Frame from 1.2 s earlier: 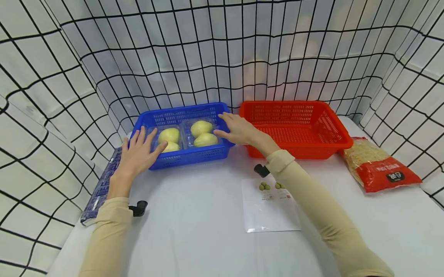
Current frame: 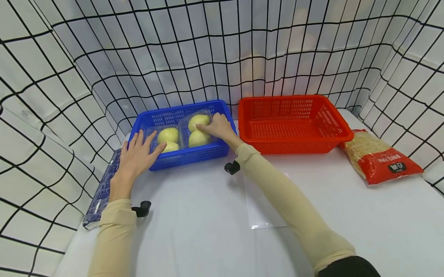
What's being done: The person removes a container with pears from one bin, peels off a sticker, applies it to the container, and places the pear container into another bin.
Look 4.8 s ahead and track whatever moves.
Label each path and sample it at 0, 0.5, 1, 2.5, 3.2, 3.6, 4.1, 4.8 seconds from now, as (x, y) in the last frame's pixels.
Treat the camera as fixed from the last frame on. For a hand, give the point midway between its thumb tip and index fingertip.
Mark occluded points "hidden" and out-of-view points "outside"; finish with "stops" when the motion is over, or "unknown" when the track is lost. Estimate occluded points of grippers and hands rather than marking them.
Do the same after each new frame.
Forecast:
clear plastic container of pears: (197, 130) (202, 125) (217, 121) (248, 215) stops
pear label sticker: (268, 187) (268, 187) (268, 187) (268, 187) (268, 187) (271, 184) (257, 187) (247, 203)
right hand: (197, 125) (204, 118) (225, 116) (255, 166) (255, 178) (261, 174) (247, 178) (244, 192)

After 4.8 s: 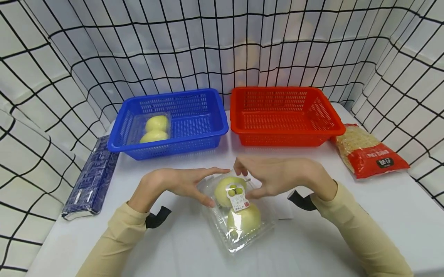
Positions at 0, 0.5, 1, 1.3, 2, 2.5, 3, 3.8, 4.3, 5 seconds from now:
clear plastic container of pears: (237, 209) (237, 209) (237, 209) (241, 210) (249, 184) (299, 91) (305, 112) (298, 121) stops
pear label sticker: (237, 198) (238, 198) (240, 200) (243, 200) (258, 190) (302, 101) (308, 116) (301, 115) stops
left hand: (214, 186) (212, 184) (193, 149) (190, 150) (189, 150) unknown
right hand: (234, 187) (231, 178) (220, 180) (227, 183) (254, 162) (307, 83) (304, 98) (296, 108) (295, 112) (232, 101)

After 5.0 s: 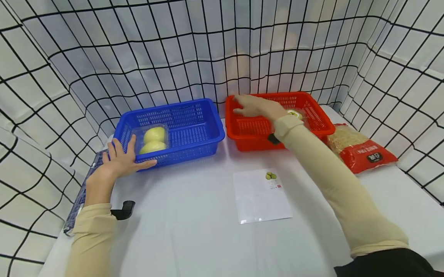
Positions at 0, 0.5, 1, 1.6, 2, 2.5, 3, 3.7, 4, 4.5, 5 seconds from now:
clear plastic container of pears: (153, 139) (153, 139) (153, 139) (151, 140) (159, 134) (185, 111) (231, 144) (250, 198) stops
left hand: (138, 147) (136, 144) (136, 144) (136, 143) (135, 144) (135, 144) (137, 146) (136, 146) (136, 146) (160, 143) (218, 178)
right hand: (225, 108) (166, 122) (151, 131) (151, 135) (161, 126) (190, 108) (236, 138) (252, 184) (263, 168) (265, 183) (264, 182)

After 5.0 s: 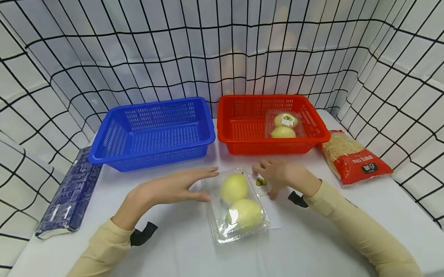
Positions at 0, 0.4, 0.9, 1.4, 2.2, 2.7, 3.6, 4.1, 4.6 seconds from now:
clear plastic container of pears: (238, 205) (238, 205) (238, 205) (238, 205) (238, 205) (238, 205) (238, 205) (247, 163) hidden
pear label sticker: (262, 186) (262, 186) (263, 185) (262, 173) (249, 149) (229, 196) (235, 195) (252, 171) hidden
left hand: (206, 184) (208, 184) (209, 182) (212, 183) (209, 184) (209, 185) (179, 151) unknown
right hand: (255, 188) (256, 189) (259, 190) (262, 170) (253, 161) (224, 201) (221, 175) (247, 139) unknown

